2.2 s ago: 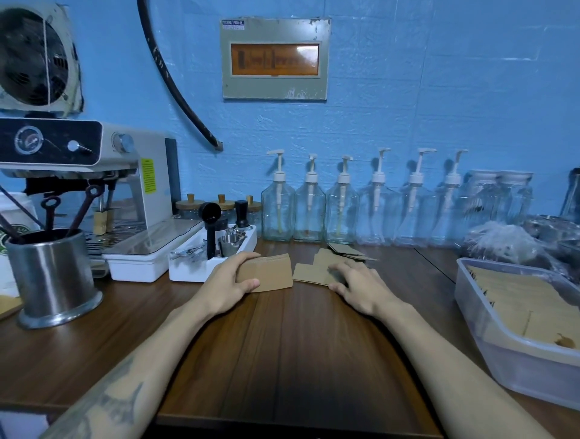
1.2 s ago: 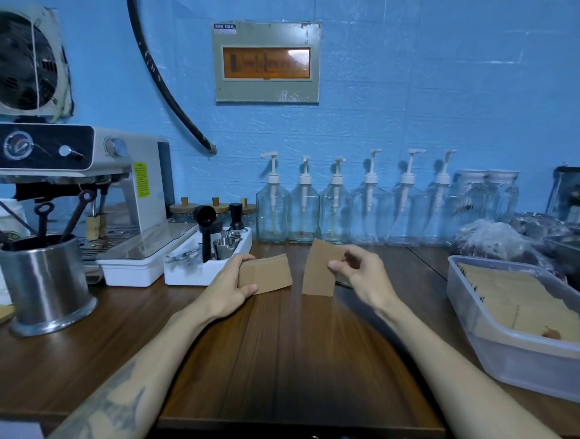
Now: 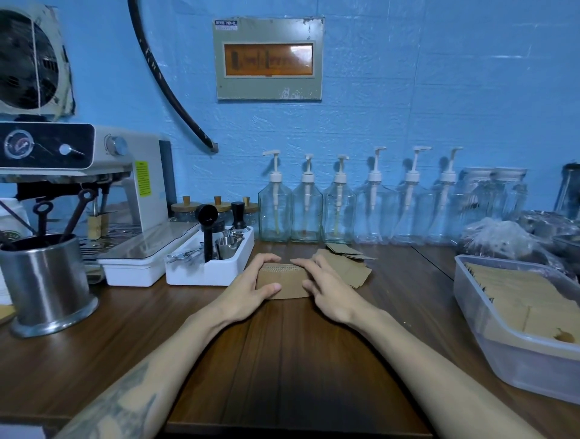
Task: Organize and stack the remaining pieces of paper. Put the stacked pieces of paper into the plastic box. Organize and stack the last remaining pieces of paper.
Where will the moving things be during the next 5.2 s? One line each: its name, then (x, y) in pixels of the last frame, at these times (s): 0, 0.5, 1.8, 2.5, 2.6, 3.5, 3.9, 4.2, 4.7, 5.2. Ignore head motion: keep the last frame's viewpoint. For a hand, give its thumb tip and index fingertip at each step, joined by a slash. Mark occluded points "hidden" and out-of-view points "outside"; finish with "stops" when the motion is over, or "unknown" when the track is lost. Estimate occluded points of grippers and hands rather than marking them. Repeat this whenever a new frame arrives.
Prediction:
stack of brown paper sleeves: (283, 281) (285, 281) (412, 260) (538, 320) (537, 324) (545, 331) hidden hidden hidden hidden
left hand: (279, 283)/(281, 262) (278, 283)/(274, 264) (371, 295)/(364, 267) (499, 300)/(475, 280) (499, 302)/(474, 279) (457, 297)/(462, 292) (338, 276)/(338, 262) (305, 277)/(302, 265) (300, 271)/(298, 259) (301, 277)/(301, 266)
right hand: (304, 280)/(292, 258) (302, 282)/(305, 250) (425, 265)/(420, 245) outside/(565, 316) outside/(562, 324) (521, 301)/(532, 285) (385, 270)/(384, 257) (357, 282)/(358, 268) (328, 253)/(344, 246) (338, 254)/(344, 247)

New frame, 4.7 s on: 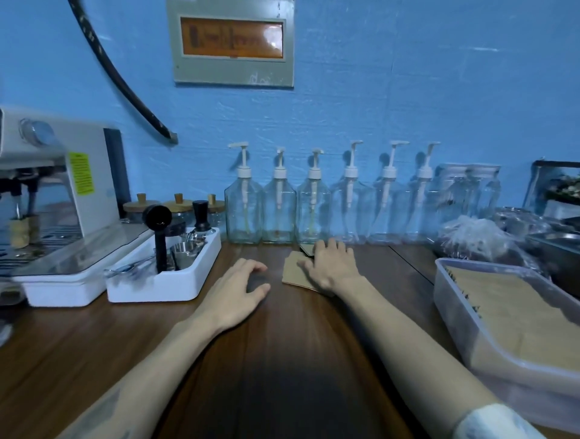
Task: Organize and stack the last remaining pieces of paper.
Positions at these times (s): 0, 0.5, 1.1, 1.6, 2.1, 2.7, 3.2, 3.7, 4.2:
stack of brown paper sleeves: (300, 272) (300, 272) (285, 285) (278, 290) (270, 287) (271, 285) (262, 288) (273, 288) (273, 287)
brown paper sleeve: hidden hidden hidden hidden (317, 280) (317, 252) (294, 283) hidden hidden
left hand: (269, 281)/(267, 266) (271, 288)/(270, 274) (271, 283)/(264, 253) (262, 289)/(266, 276) (253, 290)/(259, 272) (254, 286)/(254, 271) (273, 298)/(267, 272) (265, 289)/(267, 274) (257, 286)/(261, 271)
right hand: (301, 258)/(319, 249) (312, 259)/(319, 250) (309, 305)/(295, 271) (302, 292)/(296, 272) (314, 293)/(328, 269) (332, 259)/(341, 232) (297, 290)/(315, 278) (292, 283)/(285, 257) (320, 284)/(324, 274)

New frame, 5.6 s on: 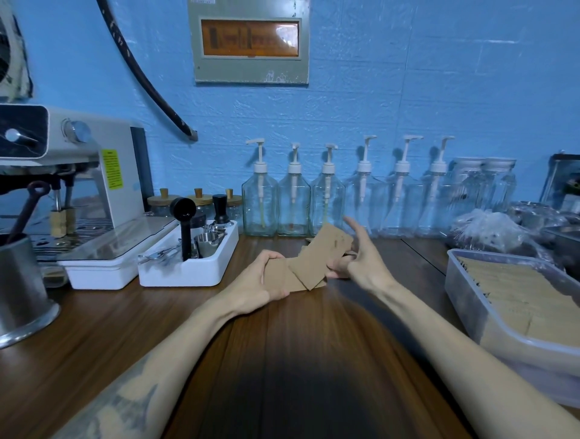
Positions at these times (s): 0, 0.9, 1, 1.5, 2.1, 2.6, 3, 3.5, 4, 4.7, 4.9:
stack of brown paper sleeves: (284, 275) (274, 265) (271, 263) (271, 263) (276, 265) (287, 269) (282, 268) (279, 268) (276, 267) (285, 274) (285, 274)
brown paper sleeve: hidden (317, 260) (317, 260) (322, 262) (339, 255) (292, 273) hidden hidden hidden hidden hidden
left hand: (290, 291)/(285, 261) (262, 267)/(263, 252) (256, 266)/(258, 251) (257, 266)/(258, 251) (260, 266)/(266, 250) (288, 278)/(281, 256) (272, 266)/(271, 256) (267, 269)/(271, 255) (265, 272)/(265, 252) (280, 274)/(281, 259) (282, 274)/(282, 259)
right hand: (332, 266)/(340, 221) (327, 261)/(330, 243) (331, 269)/(336, 254) (339, 278)/(340, 246) (335, 243)/(341, 219) (313, 282)/(301, 235) (318, 267)/(319, 238) (336, 273)/(353, 265) (348, 230)/(347, 213) (298, 275)/(295, 237) (298, 274)/(287, 247)

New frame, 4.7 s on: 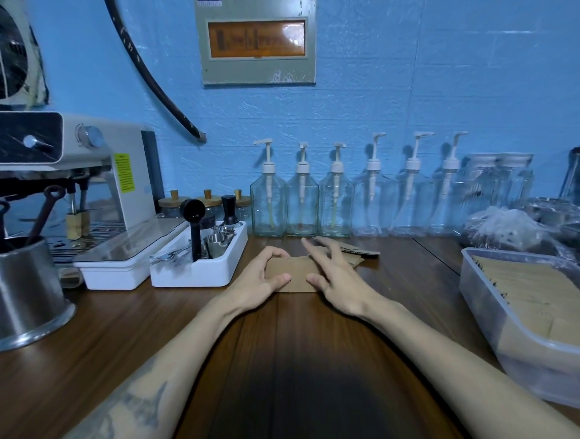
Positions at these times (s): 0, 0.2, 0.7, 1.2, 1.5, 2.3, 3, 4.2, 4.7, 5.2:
stack of brown paper sleeves: (294, 274) (294, 275) (284, 266) (286, 265) (286, 265) (285, 269) (289, 270) (288, 266) (283, 266) (288, 270)
brown paper sleeve: hidden hidden (334, 243) (331, 242) (327, 238) (298, 266) hidden hidden hidden hidden
brown paper sleeve: hidden hidden hidden hidden hidden (352, 245) (352, 245) (343, 251) (329, 243) hidden
left hand: (289, 274)/(290, 259) (291, 274)/(291, 259) (274, 267)/(272, 254) (275, 265)/(273, 252) (275, 265)/(273, 252) (289, 273)/(275, 254) (280, 268)/(278, 254) (278, 266)/(275, 250) (282, 282)/(270, 252) (280, 270)/(277, 254)
right hand: (307, 275)/(303, 237) (308, 274)/(296, 247) (345, 254)/(349, 244) (338, 243)/(350, 242) (338, 252)/(343, 232) (311, 262)/(302, 242) (310, 252)/(306, 239) (352, 247)/(356, 239) (357, 248)/(357, 241) (304, 268)/(303, 232)

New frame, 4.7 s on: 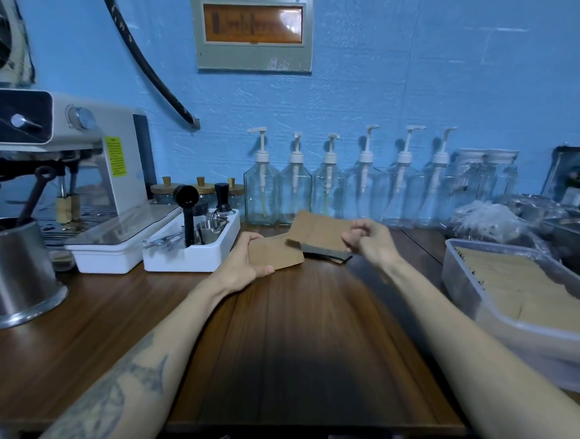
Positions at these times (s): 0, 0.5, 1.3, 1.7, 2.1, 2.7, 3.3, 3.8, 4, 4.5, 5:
brown paper sleeve: hidden hidden (313, 246) (319, 247) (320, 246) (330, 239) hidden hidden hidden hidden hidden
brown paper sleeve: hidden hidden hidden hidden hidden hidden (344, 252) (344, 252) (344, 252) (326, 250) (331, 249)
left hand: (274, 268)/(263, 240) (272, 256)/(269, 241) (267, 254)/(264, 240) (266, 253)/(263, 240) (266, 254)/(263, 240) (265, 253)/(261, 238) (281, 265)/(264, 238) (277, 257)/(271, 241) stops
right hand: (347, 237)/(347, 230) (295, 255)/(295, 220) (314, 242)/(318, 229) (324, 254)/(330, 245) (329, 262)/(328, 232) (333, 228)/(334, 207) (304, 255)/(295, 220) (291, 258)/(286, 235) (295, 246)/(294, 232) (330, 259)/(338, 242) (342, 267)/(344, 239)

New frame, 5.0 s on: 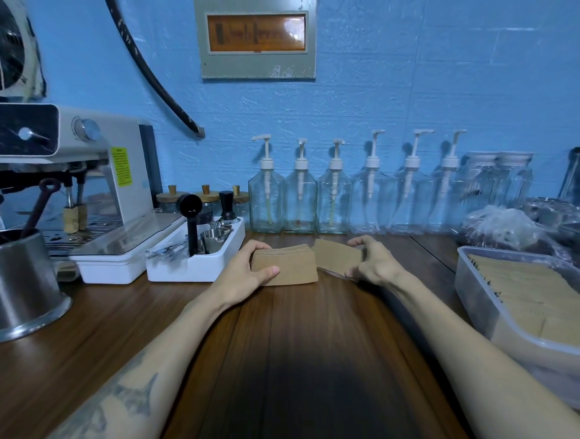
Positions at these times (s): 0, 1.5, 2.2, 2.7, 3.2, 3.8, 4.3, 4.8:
stack of brown paper sleeves: (286, 266) (284, 269) (286, 269) (284, 266) (276, 263) (274, 260) (282, 257) (284, 268)
brown paper sleeve: hidden (349, 259) (349, 259) (330, 256) (332, 256) (325, 249) (288, 267) hidden
left hand: (278, 266)/(271, 250) (283, 275)/(278, 252) (282, 271)/(278, 253) (277, 269)/(271, 251) (270, 265)/(262, 248) (269, 264)/(258, 247) (281, 271)/(266, 248) (284, 267)/(275, 248)
right hand: (349, 276)/(351, 247) (295, 278)/(295, 232) (298, 263)/(294, 242) (340, 262)/(352, 251) (348, 273)/(353, 243) (327, 249)/(325, 223) (325, 267)/(298, 231) (295, 264)/(293, 238)

